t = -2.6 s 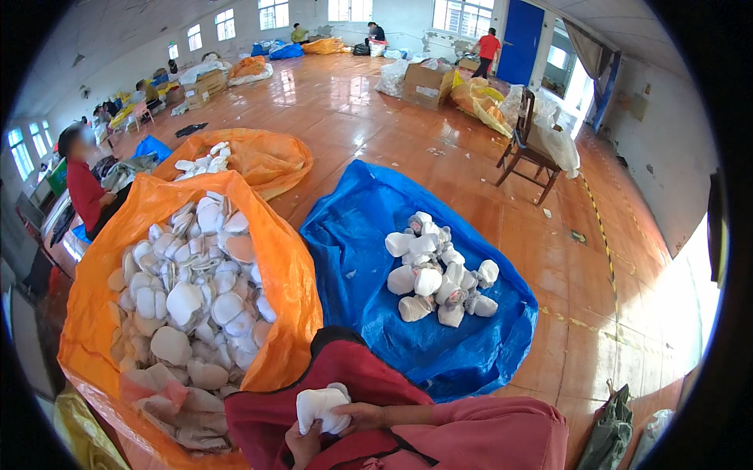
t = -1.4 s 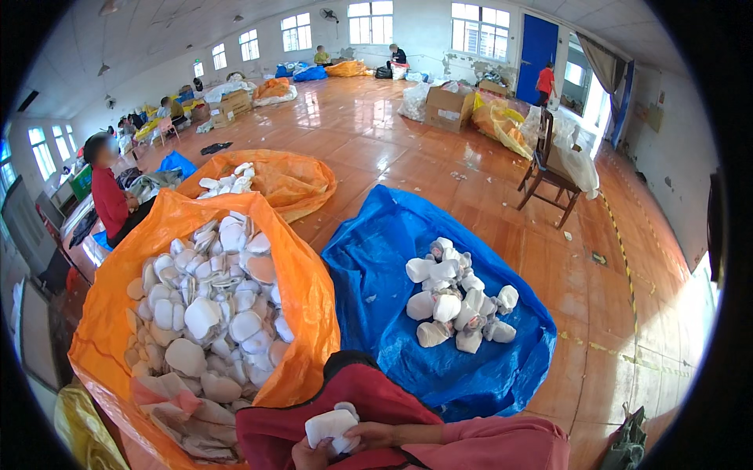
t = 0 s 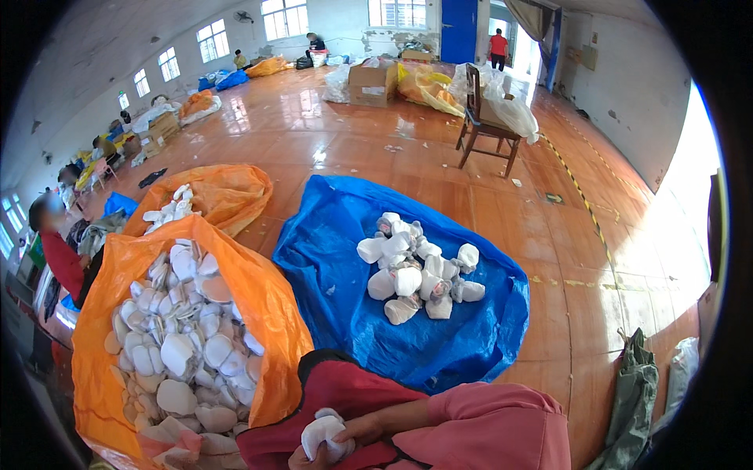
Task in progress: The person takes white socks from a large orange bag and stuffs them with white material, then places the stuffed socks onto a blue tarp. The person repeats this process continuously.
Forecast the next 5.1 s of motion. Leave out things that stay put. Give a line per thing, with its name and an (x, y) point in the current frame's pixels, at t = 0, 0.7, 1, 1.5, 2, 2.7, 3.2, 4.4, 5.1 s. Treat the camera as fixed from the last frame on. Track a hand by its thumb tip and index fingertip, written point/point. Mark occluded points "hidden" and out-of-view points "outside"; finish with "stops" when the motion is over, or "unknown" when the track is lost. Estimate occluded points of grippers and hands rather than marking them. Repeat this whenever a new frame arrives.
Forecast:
right hand: (337, 439)/(320, 448) (332, 431)/(317, 440) (334, 430)/(320, 438) (333, 428)/(325, 439) (334, 427)/(323, 437) (337, 428)/(326, 439) (338, 429)/(327, 441) (343, 430)/(326, 434) (338, 429)/(326, 435)

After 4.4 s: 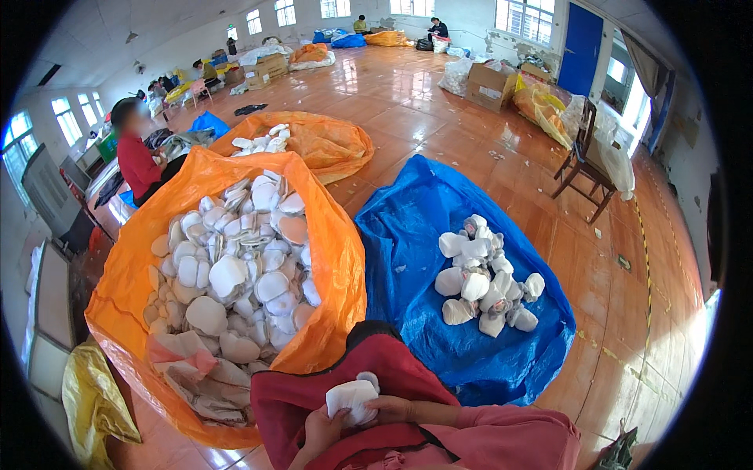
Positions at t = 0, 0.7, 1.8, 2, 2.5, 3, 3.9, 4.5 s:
gray and white plush doll: (353, 398) (350, 400) (307, 377) (310, 387) (324, 387) (336, 402) (332, 405) (324, 405)
left hand: (348, 410)/(344, 405) (344, 409)/(341, 403) (290, 388)/(288, 373) (291, 391)/(291, 376) (311, 400)/(307, 390) (333, 417)/(322, 402) (334, 406)/(330, 392) (329, 401)/(322, 391)
right hand: (365, 404)/(344, 401) (359, 402)/(343, 402) (359, 364)/(342, 355) (352, 374)/(321, 359) (343, 381)/(345, 358) (348, 396)/(335, 370) (341, 388)/(337, 372) (349, 400)/(341, 388)

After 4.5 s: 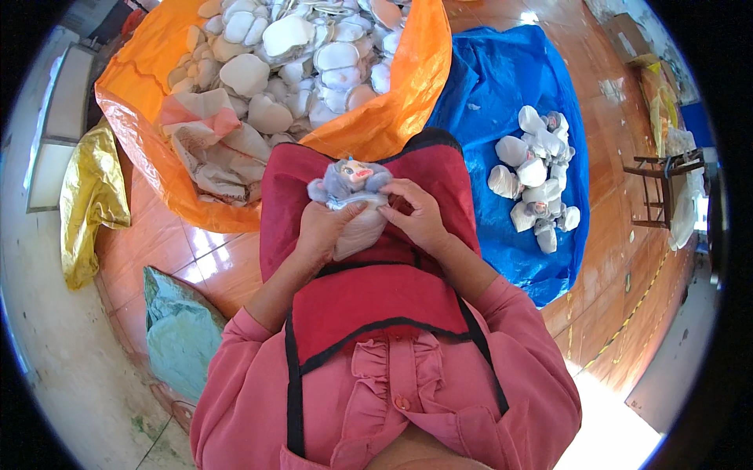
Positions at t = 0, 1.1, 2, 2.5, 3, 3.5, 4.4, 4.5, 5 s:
gray and white plush doll: (353, 206) (358, 210) (350, 199) (359, 206) (353, 206) (355, 209) (363, 202) (364, 203) (375, 205)
left hand: (362, 203)/(357, 187) (363, 203)/(357, 196) (354, 205)/(351, 188) (355, 207)/(354, 188) (345, 212)/(346, 190) (346, 225)/(349, 199) (359, 217)/(355, 197) (358, 209)/(356, 191) (355, 213)/(342, 177)
right hand: (383, 211)/(382, 193) (383, 200)/(383, 190) (383, 199)/(380, 192) (382, 198)/(383, 194) (388, 191)/(385, 182) (382, 225)/(367, 206) (388, 211)/(377, 191) (389, 206)/(380, 186) (387, 202)/(392, 180)

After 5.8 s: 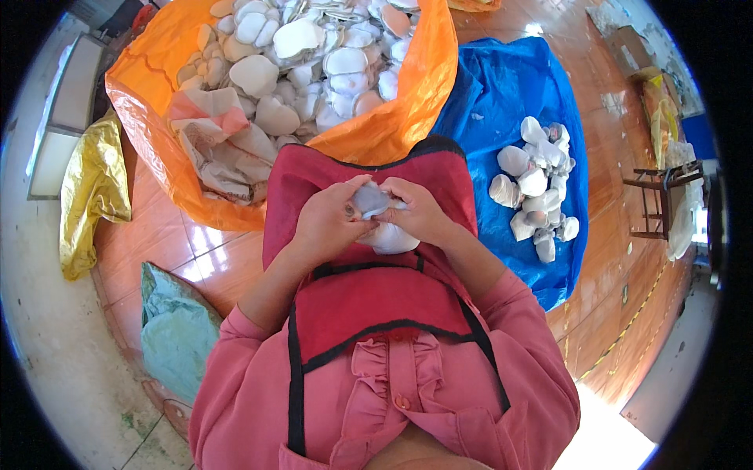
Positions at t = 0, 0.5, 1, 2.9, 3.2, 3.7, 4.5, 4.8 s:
gray and white plush doll: (379, 217) (365, 200) (362, 200) (373, 221) (363, 211) (368, 209) stops
left hand: (371, 221)/(365, 175) (350, 207)/(324, 170) (339, 203)/(319, 178) (385, 191)/(393, 174) (355, 187)/(356, 160) (359, 188)/(357, 160) (349, 214)/(346, 180) (353, 216)/(352, 185)
right hand: (376, 220)/(376, 198) (385, 207)/(392, 189) (389, 196)/(383, 188) (388, 254)/(388, 254) (393, 227)/(391, 215) (397, 225)/(395, 216) stops

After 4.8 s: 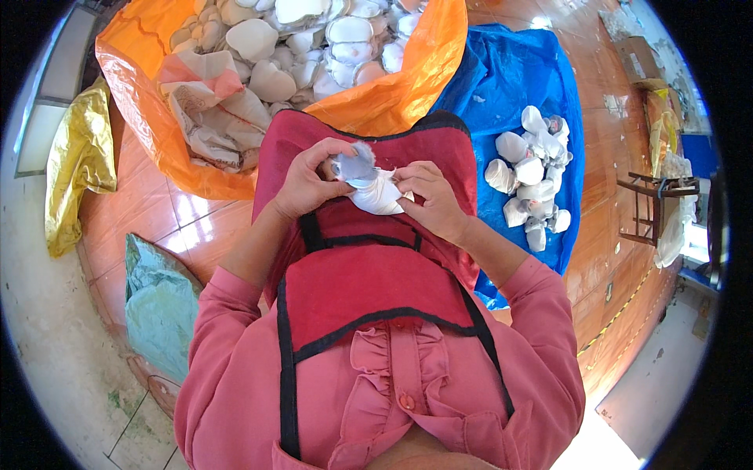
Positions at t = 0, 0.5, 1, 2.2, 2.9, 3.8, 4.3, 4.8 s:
gray and white plush doll: (368, 180) (381, 188) (388, 202) (405, 168) (395, 172) (387, 199) (383, 207) (369, 159)
left hand: (351, 188)/(352, 155) (367, 192)/(369, 160) (379, 199)/(387, 175) (380, 185)/(382, 146) (382, 193)/(380, 170) (380, 199)/(383, 187) (377, 220)/(387, 199) (377, 195)/(373, 166)
right hand: (400, 200)/(400, 192) (398, 229)/(392, 194) (386, 239)/(376, 214) (410, 200)/(423, 181) (403, 204)/(416, 190) (389, 190)/(388, 191) (386, 187)/(390, 188) (409, 159)/(396, 168)

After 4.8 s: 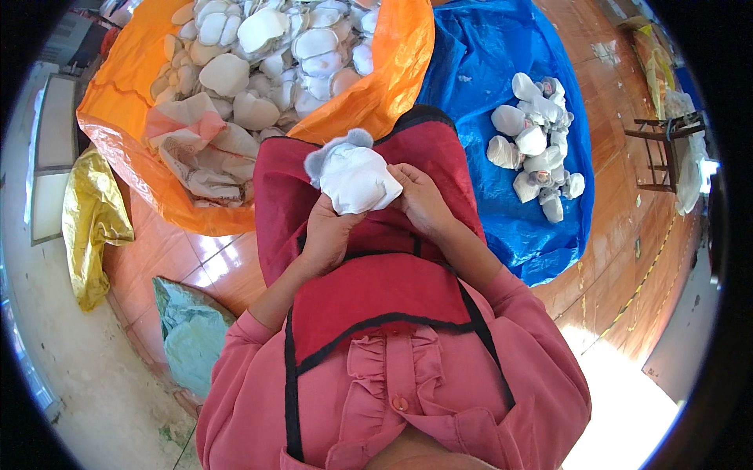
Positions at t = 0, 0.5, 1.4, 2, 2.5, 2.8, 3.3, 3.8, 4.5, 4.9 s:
gray and white plush doll: (353, 173) (352, 169) (361, 186) (356, 180) (362, 181) (368, 200) (359, 184) (390, 200) (350, 199) (367, 168)
left hand: (367, 207)/(358, 178) (361, 196)/(362, 183) (365, 209)/(373, 192) (362, 210)/(368, 205) (351, 187)/(336, 173) (355, 198)/(353, 182) (349, 207)/(362, 193) (380, 216)/(376, 164) (352, 207)/(346, 192) (369, 164)/(366, 148)
right hand: (393, 164)/(382, 175) (385, 169)/(381, 180) (384, 162)/(381, 179) (391, 165)/(368, 176) (367, 198)/(366, 169) (370, 212)/(365, 178) (405, 170)/(383, 152) (392, 198)/(385, 153) (358, 204)/(354, 148) (379, 191)/(379, 160)

